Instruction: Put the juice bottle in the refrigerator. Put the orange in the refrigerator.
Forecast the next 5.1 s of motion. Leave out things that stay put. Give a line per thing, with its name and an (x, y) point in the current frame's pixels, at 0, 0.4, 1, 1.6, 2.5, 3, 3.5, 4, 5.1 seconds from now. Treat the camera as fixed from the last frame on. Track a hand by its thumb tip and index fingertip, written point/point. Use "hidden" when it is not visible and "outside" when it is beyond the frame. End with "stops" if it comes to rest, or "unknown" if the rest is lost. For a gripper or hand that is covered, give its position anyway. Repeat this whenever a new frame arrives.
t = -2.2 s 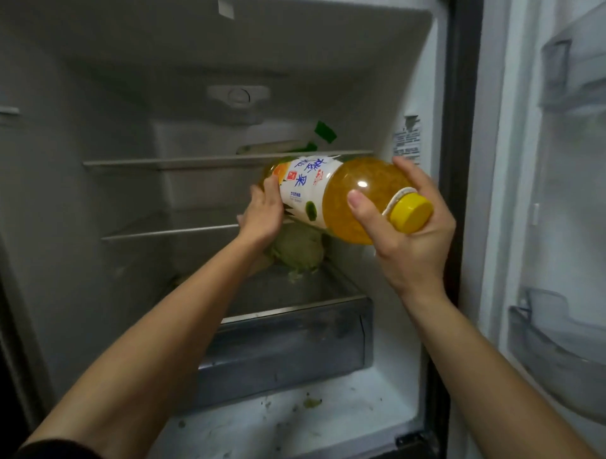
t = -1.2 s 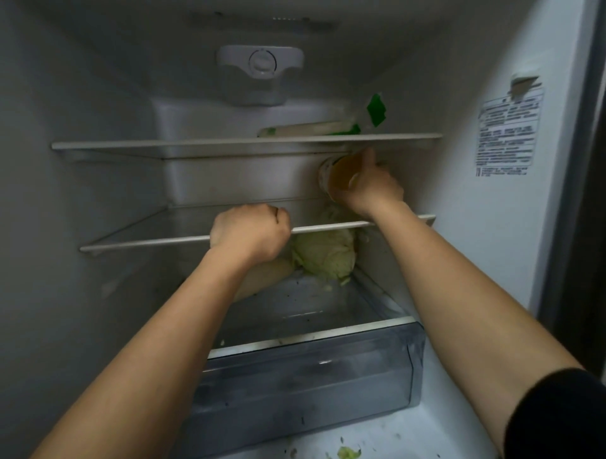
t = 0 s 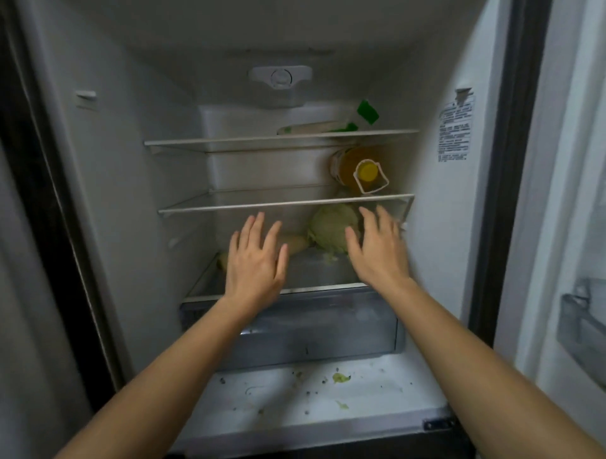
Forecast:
clear plastic fridge drawer: (298, 326) (296, 328) (299, 377) outside stops
left hand: (283, 247)/(274, 227) (271, 317)/(262, 290) (265, 345)/(255, 332) (258, 419)/(241, 378) unknown
right hand: (349, 228)/(364, 209) (324, 329)/(329, 285) (333, 374)/(343, 324) (349, 420)/(354, 360) unknown

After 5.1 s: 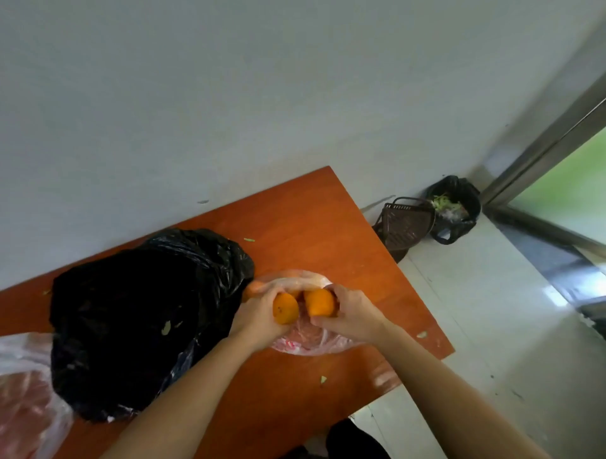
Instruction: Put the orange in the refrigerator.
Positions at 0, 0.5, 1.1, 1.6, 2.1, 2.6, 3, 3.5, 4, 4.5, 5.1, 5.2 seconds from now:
orange: (285, 308) (297, 154) hidden hidden hidden hidden hidden hidden hidden hidden hidden hidden
orange: (320, 303) (425, 154) hidden hidden hidden hidden hidden hidden hidden hidden hidden hidden
left hand: (298, 324)/(289, 290) (323, 179)/(293, 112) unknown
right hand: (310, 322)/(322, 298) (397, 172)/(441, 117) unknown

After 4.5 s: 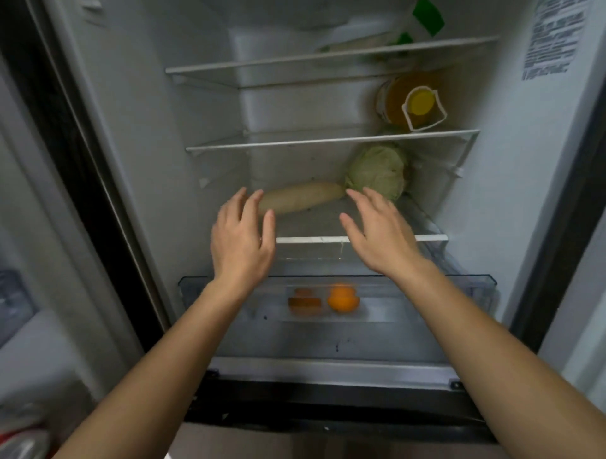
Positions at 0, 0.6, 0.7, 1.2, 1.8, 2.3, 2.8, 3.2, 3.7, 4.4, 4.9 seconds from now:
left hand: (269, 213)/(259, 194) (101, 368)/(71, 306) outside unknown
right hand: (344, 214)/(350, 191) (231, 284)/(261, 215) (123, 345)/(161, 258) unknown

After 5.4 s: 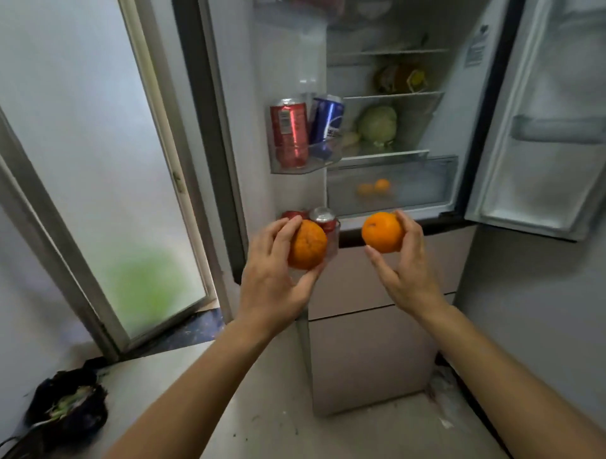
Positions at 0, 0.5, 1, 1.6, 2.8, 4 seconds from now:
orange: (306, 244) (406, 170) (381, 141) (351, 187) (370, 181) hidden
orange: (383, 232) (463, 174) (422, 133) (400, 182) (416, 173) hidden
left hand: (323, 266)/(297, 220) (418, 181)/(404, 151) (393, 143)/(379, 131) (360, 182)/(352, 180) (370, 189)/(355, 177) unknown
right hand: (367, 250)/(396, 212) (451, 183)/(477, 154) (416, 138)/(429, 117) (404, 183)/(403, 182) (384, 193)/(387, 171) outside

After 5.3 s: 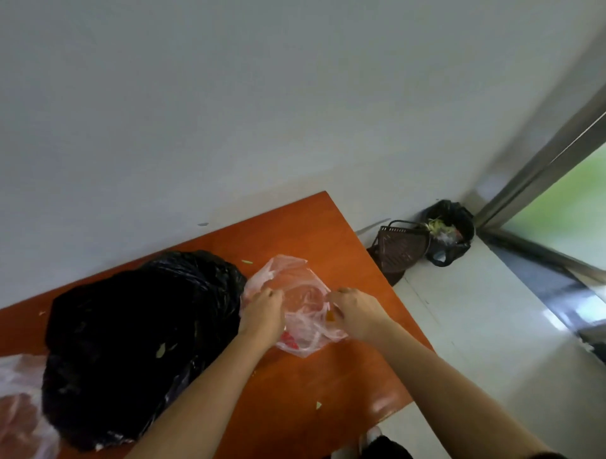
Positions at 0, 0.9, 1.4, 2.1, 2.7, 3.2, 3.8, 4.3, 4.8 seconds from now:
orange: hidden hidden (313, 315) (262, 276) (445, 300) hidden hidden hidden hidden
orange: (332, 313) (350, 322) (357, 325) (327, 277) (549, 390) hidden hidden hidden hidden
small translucent plastic bag: (295, 307) (308, 315) (330, 324) (287, 294) (279, 310) hidden hidden hidden hidden
left hand: (278, 305)/(283, 296) (296, 310)/(274, 294) (317, 326)/(311, 302) (280, 283)/(267, 259) (478, 323)/(463, 271) unknown
right hand: (335, 307)/(327, 298) (343, 331)/(343, 307) (349, 334)/(350, 304) (320, 287)/(322, 254) (515, 385)/(580, 359) unknown

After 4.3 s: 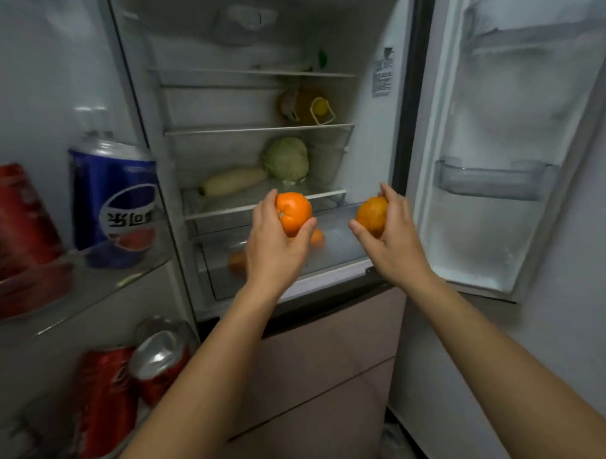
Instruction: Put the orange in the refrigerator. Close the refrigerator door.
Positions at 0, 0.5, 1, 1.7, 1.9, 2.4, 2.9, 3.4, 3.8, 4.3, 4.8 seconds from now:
clear plastic fridge drawer: (284, 254) (284, 254) (284, 254) (284, 254) (297, 248) (281, 229) (277, 228) (268, 233) stops
orange: (293, 213) (267, 198) (269, 250) (259, 243) stops
orange: (373, 216) (325, 179) (293, 243) (276, 238) stops
refrigerator door with empty clear bins: (507, 147) (507, 147) (507, 147) (507, 147) (507, 147) (507, 147) (507, 147) (507, 147) (507, 147) (484, 164) (487, 181)
left hand: (312, 217)/(273, 186) (295, 199)/(269, 184) (284, 235)/(275, 243) (275, 202)/(265, 203) (281, 232)/(266, 220) (263, 218)/(252, 206) (259, 225)/(251, 202) (297, 253)/(286, 242) (396, 240)/(382, 226) (450, 256)/(418, 224) (429, 239)/(401, 230)
right hand: (353, 221)/(382, 184) (319, 179)/(328, 161) (302, 226)/(301, 227) (310, 190)/(309, 192) (314, 224)/(319, 204) (298, 218)/(300, 199) (294, 219)/(297, 200) (347, 244)/(346, 228) (462, 248)/(464, 229) (547, 211)/(542, 209) (537, 257)/(515, 255)

